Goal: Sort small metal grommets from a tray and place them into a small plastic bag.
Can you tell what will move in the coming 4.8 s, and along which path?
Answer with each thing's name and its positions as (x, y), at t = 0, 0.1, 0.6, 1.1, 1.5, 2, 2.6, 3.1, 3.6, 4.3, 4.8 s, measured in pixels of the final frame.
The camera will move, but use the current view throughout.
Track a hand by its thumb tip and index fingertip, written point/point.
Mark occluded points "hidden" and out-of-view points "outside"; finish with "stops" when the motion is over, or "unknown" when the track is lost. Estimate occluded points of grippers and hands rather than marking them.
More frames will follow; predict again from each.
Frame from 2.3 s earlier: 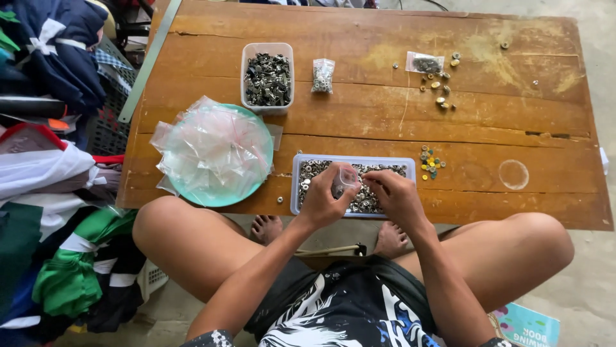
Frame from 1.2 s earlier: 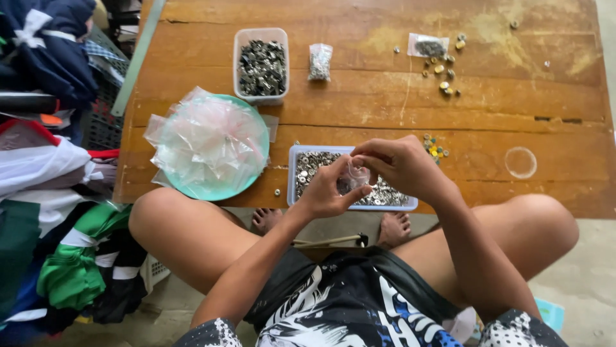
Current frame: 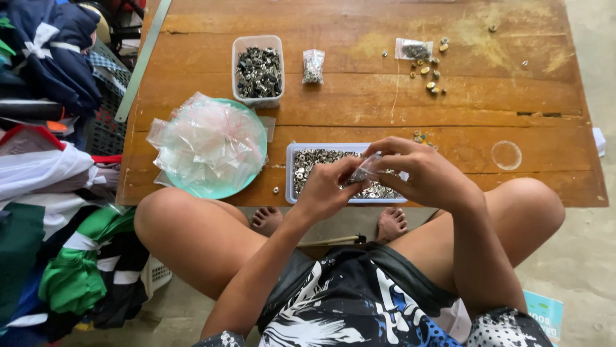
small clear plastic bag with grommets: (364, 172) (363, 170) (366, 171) (367, 167) (356, 168) (351, 164) (344, 156) (332, 165) (332, 166) (343, 169) (345, 170)
left hand: (367, 187)/(370, 166) (368, 184)/(371, 166) (377, 187)/(376, 175) (383, 188)/(386, 164) (372, 183)/(372, 169) (369, 183)/(366, 166) (361, 169)/(347, 149) (350, 170)/(340, 156) (351, 169)/(346, 156) (356, 176)/(353, 154) (358, 179)/(353, 155)
right hand: (372, 176)/(372, 175) (375, 175)/(373, 171) (376, 175)/(373, 174) (378, 162)/(379, 167) (368, 163)/(366, 167) (364, 164)/(364, 168) (386, 157)/(382, 151) (356, 185)/(351, 165) (370, 176)/(366, 173) (371, 171)/(359, 161) (370, 162)/(360, 153)

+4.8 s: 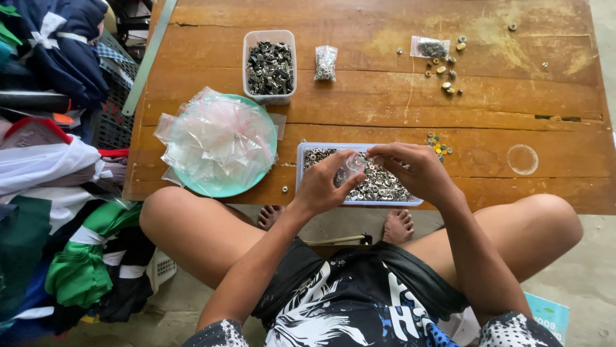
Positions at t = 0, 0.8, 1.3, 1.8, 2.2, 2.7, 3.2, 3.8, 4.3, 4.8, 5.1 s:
left hand: (364, 178)/(359, 153) (353, 168)/(349, 151) (351, 168)/(348, 151) (352, 170)/(349, 153) (354, 173)/(352, 157) (356, 175)/(354, 158) (356, 176)/(355, 160) (358, 180)/(357, 159) (360, 183)/(359, 162) (362, 185)/(360, 165) (365, 187)/(365, 165)
right hand: (377, 161)/(367, 152) (369, 175)/(367, 155) (366, 176)/(355, 167) (368, 176)/(362, 160) (375, 172)/(365, 163) (372, 175)/(366, 166) (369, 178)/(366, 170) (373, 171)/(369, 165) (376, 169)/(370, 164) (377, 168)/(369, 163) (369, 180)/(360, 173)

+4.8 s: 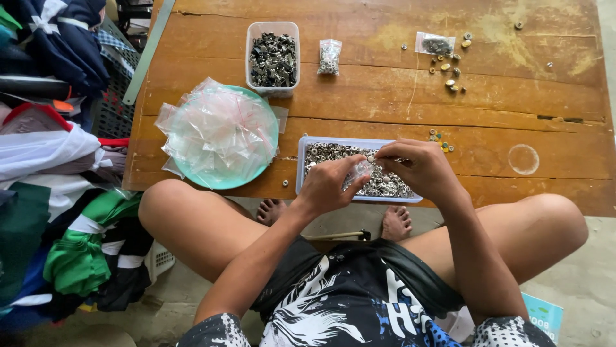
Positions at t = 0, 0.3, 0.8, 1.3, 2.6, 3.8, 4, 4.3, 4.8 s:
small clear plastic bag with grommets: (358, 173) (359, 174) (357, 172) (355, 169) (343, 159) (350, 161) (351, 162) (352, 163) (356, 166)
left hand: (368, 179)/(366, 159) (371, 182)/(371, 159) (371, 179)/(370, 155) (371, 175)/(369, 152) (358, 159)/(350, 144) (366, 166)/(358, 148) (367, 167)/(360, 151) (368, 169)/(362, 152) (369, 172)/(364, 157)
right hand: (383, 162)/(376, 157) (375, 174)/(367, 167) (376, 168)/(366, 167) (376, 160)/(365, 165) (351, 182)/(355, 174) (376, 161)/(374, 157) (375, 164)/(376, 164) (377, 164)/(374, 163) (382, 158)/(377, 149)

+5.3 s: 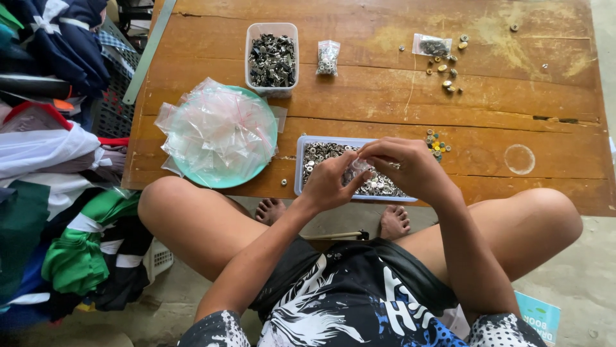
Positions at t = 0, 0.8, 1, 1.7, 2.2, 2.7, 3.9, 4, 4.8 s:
left hand: (371, 176)/(362, 164) (369, 170)/(364, 156) (370, 169)/(362, 156) (370, 172)/(364, 158) (370, 177)/(363, 160) (371, 177)/(365, 161) (367, 172)/(359, 154) (368, 173)/(359, 150) (368, 172)/(363, 154)
right hand: (369, 162)/(359, 157) (369, 171)/(368, 153) (366, 175)/(367, 176) (376, 162)/(371, 159) (374, 158)/(365, 153) (374, 165)/(362, 159) (375, 172)/(378, 149) (365, 179)/(368, 155) (377, 163)/(370, 158)

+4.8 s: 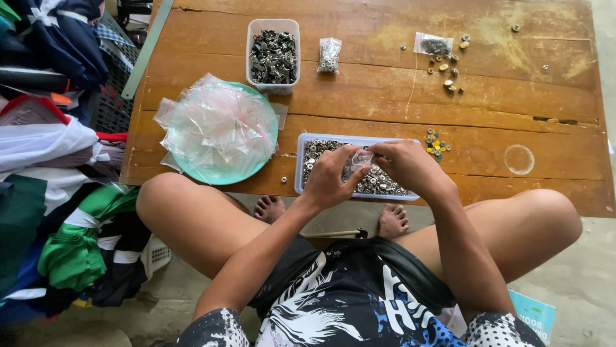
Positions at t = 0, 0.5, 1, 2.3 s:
right hand: (378, 160)/(371, 156) (380, 157)/(373, 153) (377, 159)/(369, 157) (366, 168)/(369, 165)

